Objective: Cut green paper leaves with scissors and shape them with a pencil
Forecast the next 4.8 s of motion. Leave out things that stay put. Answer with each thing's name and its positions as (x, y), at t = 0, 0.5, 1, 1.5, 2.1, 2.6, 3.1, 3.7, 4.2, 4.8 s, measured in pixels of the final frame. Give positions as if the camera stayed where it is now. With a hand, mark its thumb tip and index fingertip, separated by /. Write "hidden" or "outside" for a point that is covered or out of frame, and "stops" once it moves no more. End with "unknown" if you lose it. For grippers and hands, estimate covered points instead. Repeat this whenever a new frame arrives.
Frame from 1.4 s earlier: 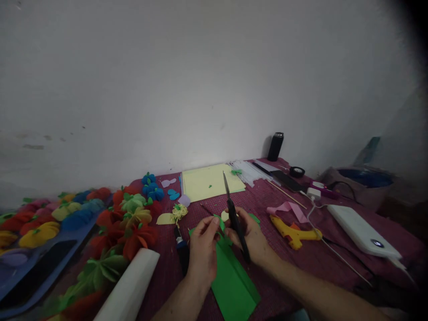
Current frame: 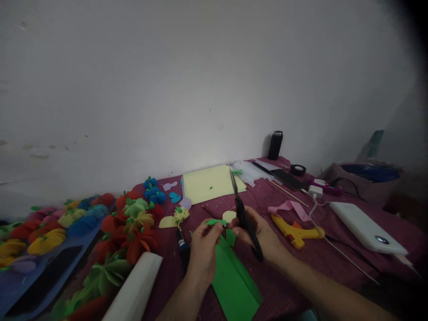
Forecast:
black-handled scissors: (243, 216) (234, 212) (238, 253) (242, 217) (241, 214) (243, 224) (243, 260) (251, 259) (253, 258) (262, 258)
green paper leaf: (216, 223) (216, 223) (203, 220) (215, 226) (222, 225) (215, 226) (209, 226) (214, 227) (216, 226) (219, 229)
left hand: (222, 223)/(220, 227) (225, 225)/(221, 227) (208, 219)/(207, 226) (221, 225)/(221, 229) (223, 225)/(226, 232) (221, 224)/(220, 228) (218, 224)/(217, 229) (224, 227)/(222, 231) (225, 227)/(224, 233) (229, 230)/(228, 237)
right hand: (232, 230)/(235, 211) (224, 225)/(228, 209) (236, 276)/(224, 256) (229, 235)/(234, 216) (227, 228)/(234, 209) (235, 243)/(232, 225) (243, 286)/(232, 269) (254, 286)/(237, 259) (258, 283)/(242, 261) (267, 281)/(249, 258)

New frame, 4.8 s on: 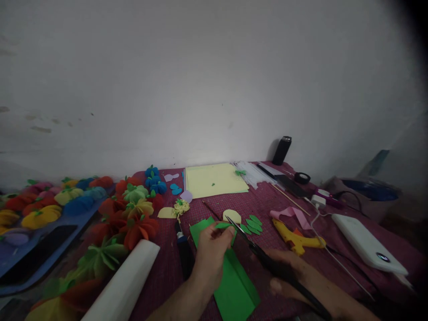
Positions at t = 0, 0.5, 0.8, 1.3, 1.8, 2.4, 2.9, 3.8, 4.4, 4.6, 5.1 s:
black-handled scissors: (266, 260) (271, 261) (276, 260) (279, 260) (281, 263) (281, 264) (280, 263) (279, 264) (274, 258) (271, 240) (238, 208)
green paper leaf: (224, 226) (225, 227) (229, 228) (232, 227) (233, 229) (232, 228) (232, 229) (232, 229) (230, 226) (231, 225) (230, 222)
right hand: (270, 284)/(252, 258) (272, 283)/(255, 261) (275, 283)/(261, 268) (279, 281)/(263, 264) (284, 286)/(265, 261) (283, 285)/(263, 261) (283, 285)/(266, 268) (282, 282)/(264, 261) (271, 270)/(262, 262) (265, 242)/(263, 229) (246, 216)/(244, 209)

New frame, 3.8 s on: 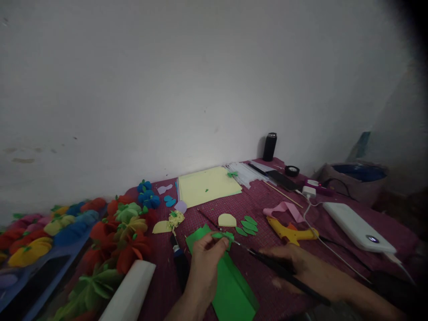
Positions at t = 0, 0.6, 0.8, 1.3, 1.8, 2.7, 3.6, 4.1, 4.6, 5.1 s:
black-handled scissors: (272, 264) (266, 259) (263, 240) (232, 212) (233, 207) stops
green paper leaf: (223, 235) (220, 233) (220, 232) (221, 229) (218, 226) (219, 228) (221, 230) (223, 231) (223, 218) (220, 226)
left hand: (227, 239)/(226, 242) (226, 235)/(224, 239) (226, 234)/(224, 239) (225, 232)/(226, 237) (223, 229)/(223, 233) (225, 231)/(227, 234) (221, 227)/(219, 228) (218, 225)/(220, 230) (217, 225)/(217, 225) (222, 228)/(220, 234)
right hand: (275, 283)/(258, 264) (264, 272)/(256, 264) (258, 243)/(256, 230) (241, 218)/(238, 211) (229, 223)/(223, 217) (229, 228)/(226, 231) (230, 227)/(228, 233) (227, 228)/(230, 238) (228, 222)/(230, 227) (229, 235)/(227, 234)

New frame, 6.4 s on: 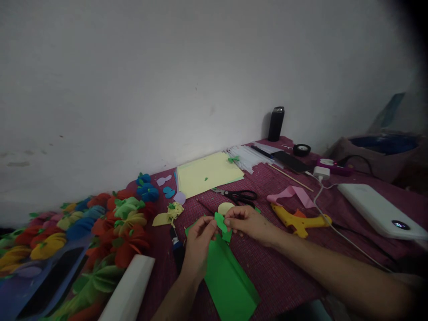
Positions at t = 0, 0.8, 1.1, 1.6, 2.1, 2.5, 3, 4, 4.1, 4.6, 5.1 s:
green paper leaf: (221, 222) (221, 217) (219, 220) (233, 200) (241, 234) (244, 243) stops
left hand: (216, 222)/(218, 225) (213, 217)/(217, 221) (222, 223)/(222, 230) (208, 224)/(216, 220) (214, 248)/(229, 253) (211, 250)/(229, 252) (211, 249)/(230, 253) (222, 222)/(223, 234) (225, 227)/(223, 235) (222, 227)/(220, 230) (222, 227)/(220, 226)
right hand: (225, 221)/(228, 227) (224, 218)/(226, 224) (223, 221)/(225, 227) (233, 199)/(239, 206) (244, 233)/(250, 241) (236, 226)/(229, 227) (231, 229)/(231, 233) (226, 224)/(223, 224) (226, 226)/(220, 224) (226, 225)/(229, 226) (227, 223)/(225, 223)

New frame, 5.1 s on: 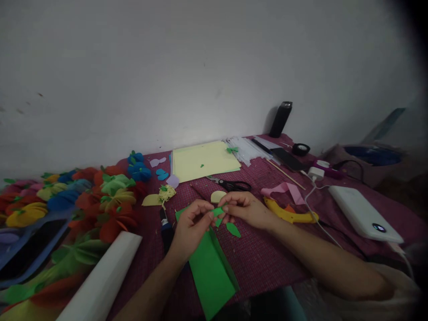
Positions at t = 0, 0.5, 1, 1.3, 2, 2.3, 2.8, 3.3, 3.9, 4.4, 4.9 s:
left hand: (216, 213)/(214, 211) (214, 214)/(216, 213) (214, 214)/(214, 211) (209, 214)/(210, 210) (216, 210)/(216, 216) (217, 211)/(217, 216) (219, 208)/(219, 216) (222, 213)/(221, 221) (224, 217)/(225, 225) (215, 215)/(216, 223) (221, 217)/(222, 206)
right hand: (222, 209)/(219, 208) (225, 208)/(221, 209) (225, 209)/(221, 210) (228, 207)/(221, 212) (227, 199)/(224, 201) (220, 213)/(223, 219) (224, 211)/(226, 216) (224, 206)/(228, 216) (225, 217)/(223, 221) (230, 211)/(229, 215) (223, 213)/(219, 216)

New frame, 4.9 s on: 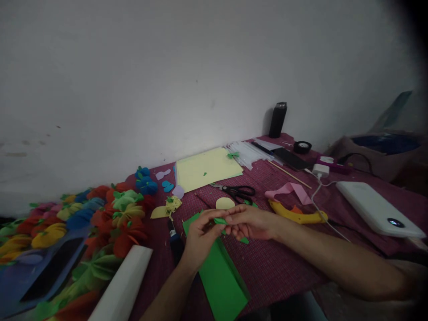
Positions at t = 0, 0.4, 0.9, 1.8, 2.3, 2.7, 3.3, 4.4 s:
small folded green paper piece: (219, 221) (221, 222) (223, 221) (228, 221) (227, 221) (228, 223) (221, 226) (223, 227)
left hand: (225, 224)/(225, 214) (222, 222)/(223, 221) (224, 221)/(224, 225) (230, 231)/(231, 235) (232, 225)/(231, 233) (233, 225)/(229, 220) (225, 223)/(225, 227) (230, 227)/(229, 223)
right hand: (226, 220)/(223, 224) (224, 223)/(222, 228) (225, 222)/(223, 221) (227, 209)/(233, 216) (225, 213)/(231, 219) (224, 216)/(229, 222) (227, 220)/(217, 215) (227, 218)/(228, 220)

